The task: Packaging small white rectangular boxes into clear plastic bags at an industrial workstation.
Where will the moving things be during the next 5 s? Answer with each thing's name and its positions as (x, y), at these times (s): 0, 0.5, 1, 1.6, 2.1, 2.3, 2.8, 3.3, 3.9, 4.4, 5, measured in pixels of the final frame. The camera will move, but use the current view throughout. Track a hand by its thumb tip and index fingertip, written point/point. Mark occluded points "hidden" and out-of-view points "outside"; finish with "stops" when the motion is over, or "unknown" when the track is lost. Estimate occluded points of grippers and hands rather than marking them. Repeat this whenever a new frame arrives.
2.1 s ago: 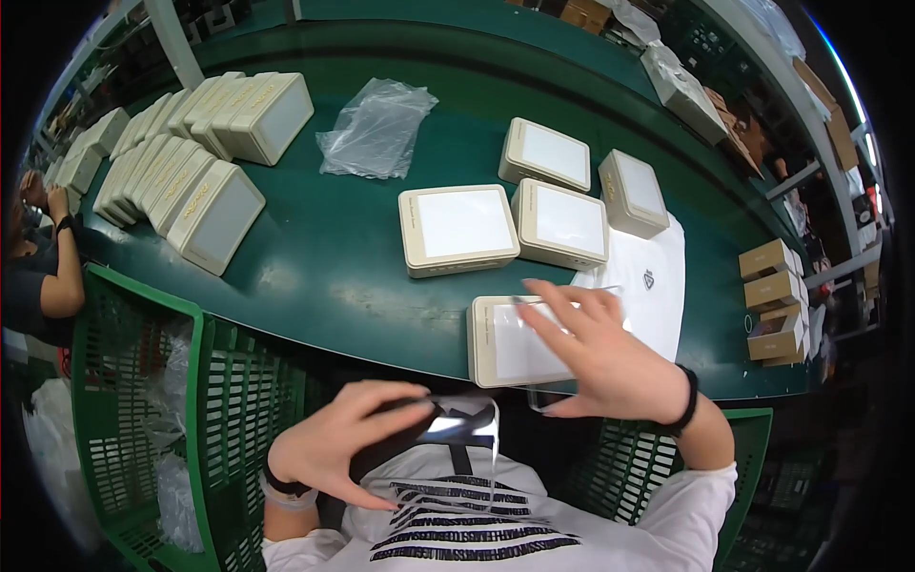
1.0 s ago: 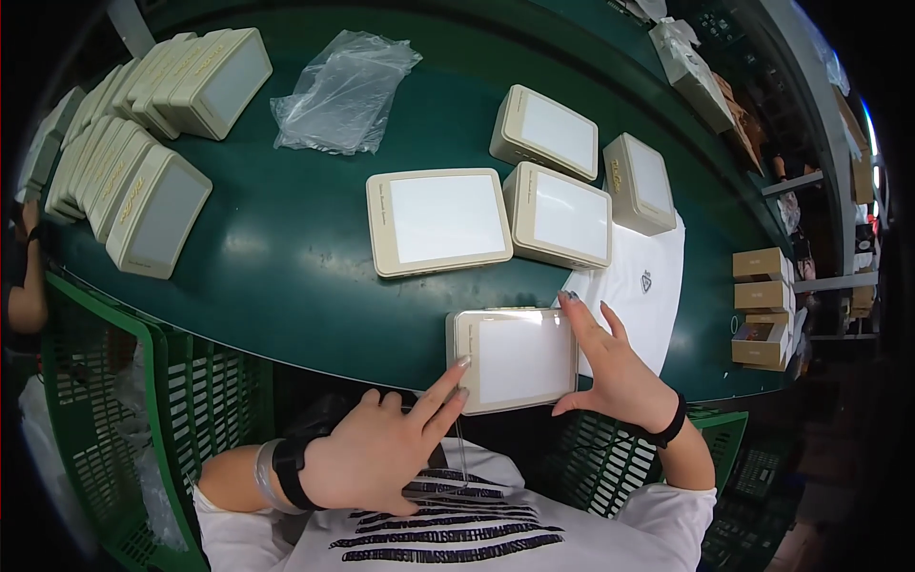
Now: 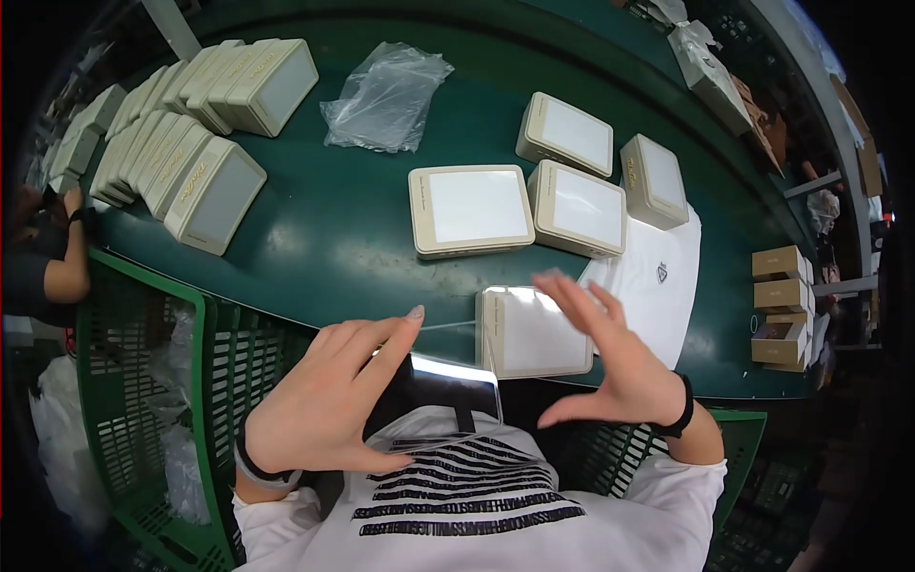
clear plastic cover: (436, 383) (464, 226) (461, 195) (428, 259) (393, 273) (425, 257) (457, 198) (466, 192) (471, 194) (473, 190) (483, 195)
left hand: (404, 463)/(412, 320) (444, 318)/(402, 167) (440, 273)/(407, 156) (386, 185)/(487, 218) (482, 392)/(348, 184) (498, 372)/(356, 187) (428, 265)/(402, 166) (429, 277)/(420, 175) (429, 274)/(417, 173) (420, 274)/(411, 169) (439, 271)/(423, 158)
right hand: (548, 420)/(558, 273) (519, 297)/(494, 195) (516, 260)/(492, 161) (549, 304)/(502, 209) (491, 396)/(488, 242) (488, 360)/(476, 210) (514, 263)/(480, 165) (526, 267)/(493, 163) (529, 267)/(516, 151) (528, 266)/(506, 147) (522, 241)/(517, 147)

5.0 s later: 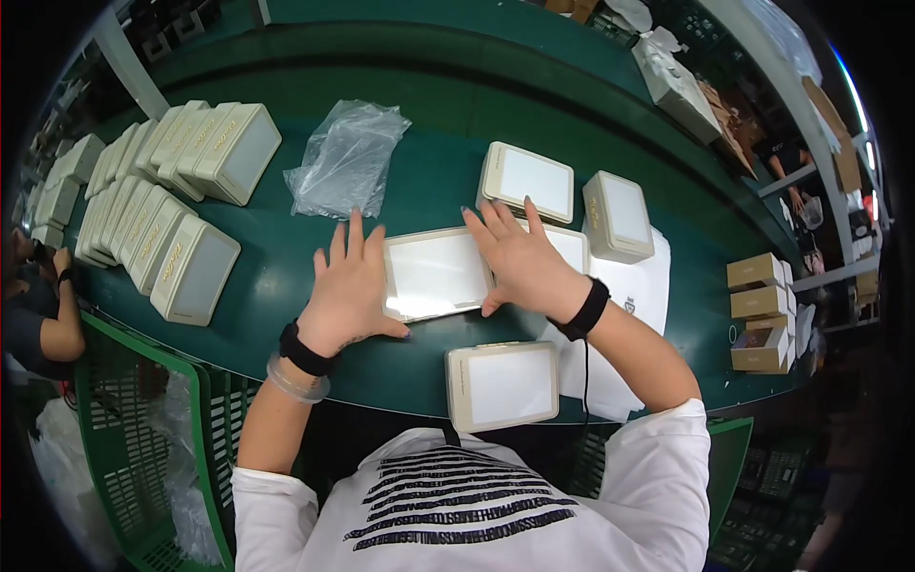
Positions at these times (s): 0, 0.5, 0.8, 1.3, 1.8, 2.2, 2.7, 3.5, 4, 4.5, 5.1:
cream rectangular box with white face: (503, 386) (479, 393) (636, 337) (704, 270) stops
cream rectangular box with white face: (437, 273) (433, 269) (437, 261) (415, 266) (668, 314) (719, 264) (724, 270) stops
cream rectangular box with white face: (566, 250) (566, 250) (566, 250) (566, 250) (566, 250) (566, 250) (544, 265) (494, 297) stops
clear plastic cover: (508, 389) (482, 395) (635, 336) (705, 265) (771, 312) hidden hidden hidden hidden hidden hidden
clear plastic cover: (437, 272) (447, 273) (455, 265) (437, 275) (729, 346) (730, 265) (744, 279) hidden hidden hidden hidden
clear plastic cover: hidden hidden hidden hidden hidden hidden hidden hidden (322, 162) (513, 294) (527, 388)
clear plastic cover: hidden hidden hidden hidden hidden hidden hidden hidden (322, 162) (513, 294) (527, 388)
clear plastic bag: (347, 160) (347, 160) (347, 160) (347, 160) (347, 160) (347, 160) (347, 160) (355, 153) (321, 164) (492, 305) (450, 380)
left hand: (408, 332)/(383, 224) (413, 313)/(421, 213) (414, 303)/(421, 206) (391, 325)/(398, 210) (630, 338)/(712, 268) (474, 294)/(497, 234) (506, 244)/(499, 232) (377, 208)/(337, 174) (282, 204)/(292, 197) (397, 352)/(433, 316) (403, 404)/(423, 365)
right hand: (486, 295)/(474, 206) (504, 419)/(484, 347) (625, 380)/(654, 299) (688, 272)/(715, 266) (625, 347)/(682, 261) (714, 270)/(744, 258) (555, 284)/(571, 236) (532, 328)/(537, 267) (564, 308)/(570, 247) (441, 451)/(406, 337) (635, 480)/(608, 194)

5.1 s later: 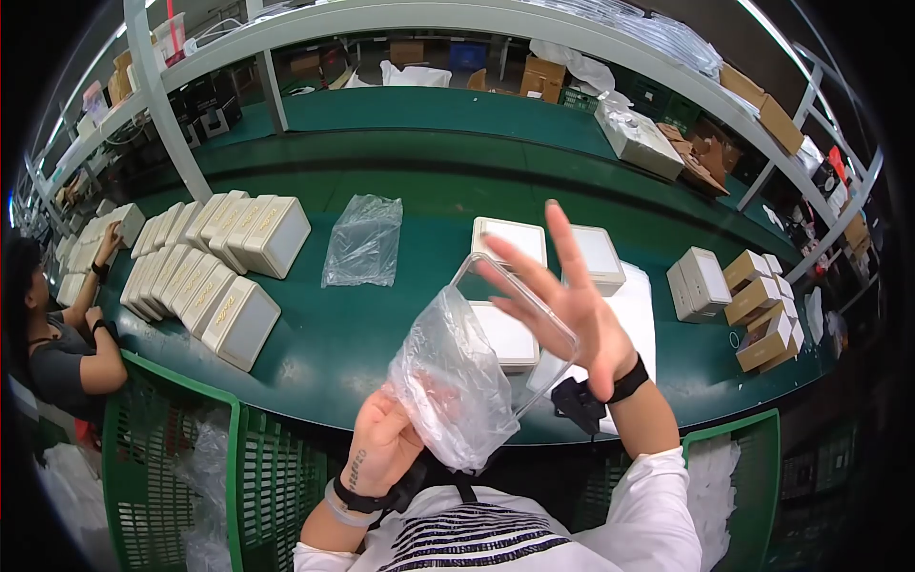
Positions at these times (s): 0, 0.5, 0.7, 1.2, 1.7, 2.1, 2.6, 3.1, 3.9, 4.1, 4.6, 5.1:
clear plastic cover: (496, 347) (538, 315) (540, 328) (498, 373) (572, 337) (573, 333) hidden hidden (529, 339) (520, 343) (500, 352) (508, 358)
clear plastic cover: (496, 347) (536, 315) (536, 328) (507, 372) (356, 375) (355, 430) (373, 428) (366, 408) (454, 481) (459, 473) (462, 458) (464, 482)
clear plastic bag: (452, 380) (199, 450) (189, 505) hidden hidden hidden hidden hidden hidden hidden hidden hidden
left hand: (415, 399)/(431, 371) (172, 458)/(171, 452) (153, 500)/(131, 486) (520, 456)/(440, 337) (397, 454)/(353, 343) (345, 477)/(366, 387) (307, 467)/(406, 363) (308, 464)/(389, 355) (413, 557)/(454, 422) (410, 513)/(466, 404) (421, 511)/(473, 394) (411, 529)/(486, 448)
right hand: (598, 402)/(535, 218) (588, 309)/(547, 218) (590, 315)/(534, 230) (558, 395)/(501, 258) (668, 346)/(580, 235) (695, 352)/(583, 224) unknown

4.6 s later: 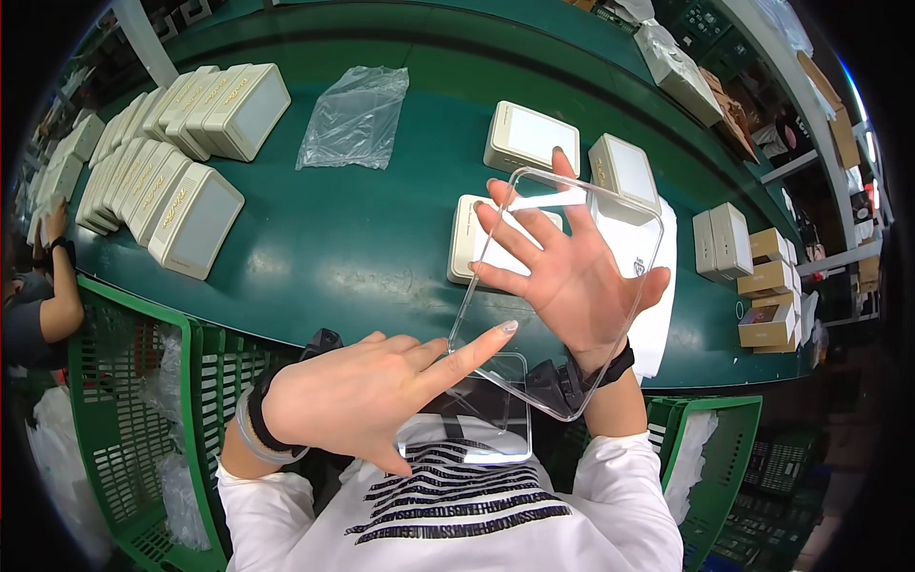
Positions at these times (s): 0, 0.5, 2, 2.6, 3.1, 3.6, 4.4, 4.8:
cream rectangular box with white face: (499, 242) (499, 242) (503, 237) (503, 242) (505, 247) (684, 195) (750, 230) (750, 230)
clear plastic cover: (558, 292) (564, 298) (507, 235) (502, 235) (508, 243) (692, 194) (759, 227) (759, 227)
clear plastic cover: (465, 410) (462, 436) (428, 354) (435, 328) (426, 338) (346, 367) (488, 192) (524, 183)
left hand: (408, 470)/(486, 327) (395, 488)/(494, 397) (381, 390)/(450, 278) (384, 366)/(447, 272) (383, 361)/(440, 263) (297, 456)/(343, 317) (529, 253)/(437, 169) (551, 283)/(485, 198)
right hand: (685, 267)/(551, 152) (700, 289)/(560, 153) (486, 296)/(471, 177) (508, 312)/(494, 186) (537, 306)/(521, 213) (675, 254)/(715, 201) (546, 312)/(558, 223) (513, 255)/(594, 175)

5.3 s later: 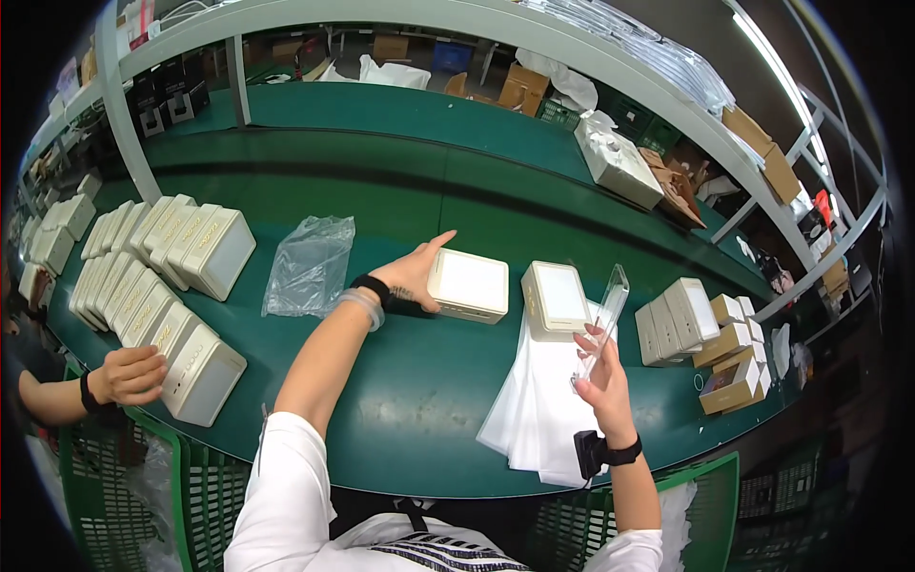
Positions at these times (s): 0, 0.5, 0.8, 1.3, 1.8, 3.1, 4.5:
cream rectangular box with white face: (467, 285) (450, 384) (450, 384) (452, 390) (449, 391) hidden (710, 295)
cream rectangular box with white face: (204, 378) (204, 378) (204, 378) (204, 378) (204, 378) (146, 404) (269, 392)
clear plastic cover: (602, 326) (456, 376) (451, 381) (451, 388) (449, 393) hidden hidden
left hand: (441, 308)/(449, 231) (414, 426)/(407, 325) (406, 431)/(406, 332) (417, 431)/(416, 347) (406, 435)/(410, 352) (213, 409)/(165, 363) (255, 358)/(257, 330)
right hand: (573, 384)/(603, 316) (504, 425)/(496, 347) (488, 424)/(476, 350) (491, 440)/(480, 349) (477, 437)/(466, 359) (657, 283)/(666, 250) (464, 443)/(442, 396)

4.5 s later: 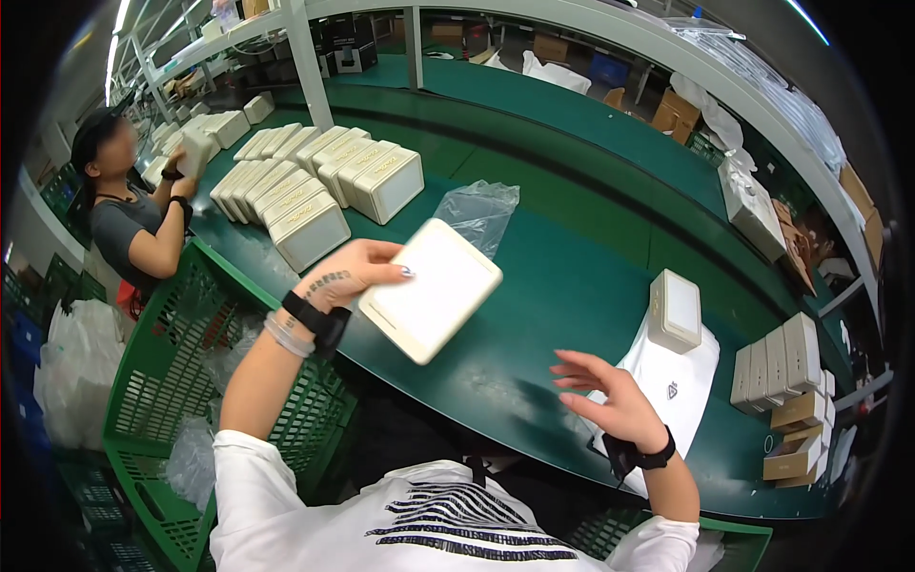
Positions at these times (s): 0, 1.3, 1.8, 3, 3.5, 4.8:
cream rectangular box with white face: (430, 290) (518, 397) (498, 392) (494, 390) (487, 376) (575, 346)
left hand: (406, 273)/(408, 255) (452, 363)/(470, 383) (440, 356)/(465, 383) (436, 354)/(458, 382) (422, 359)/(441, 353) (427, 357)/(439, 378)
right hand: (567, 403)/(562, 356) (555, 412)/(541, 403) (525, 416)/(516, 404) (520, 411)/(508, 403) (514, 400)/(518, 380) (586, 379)/(602, 354)

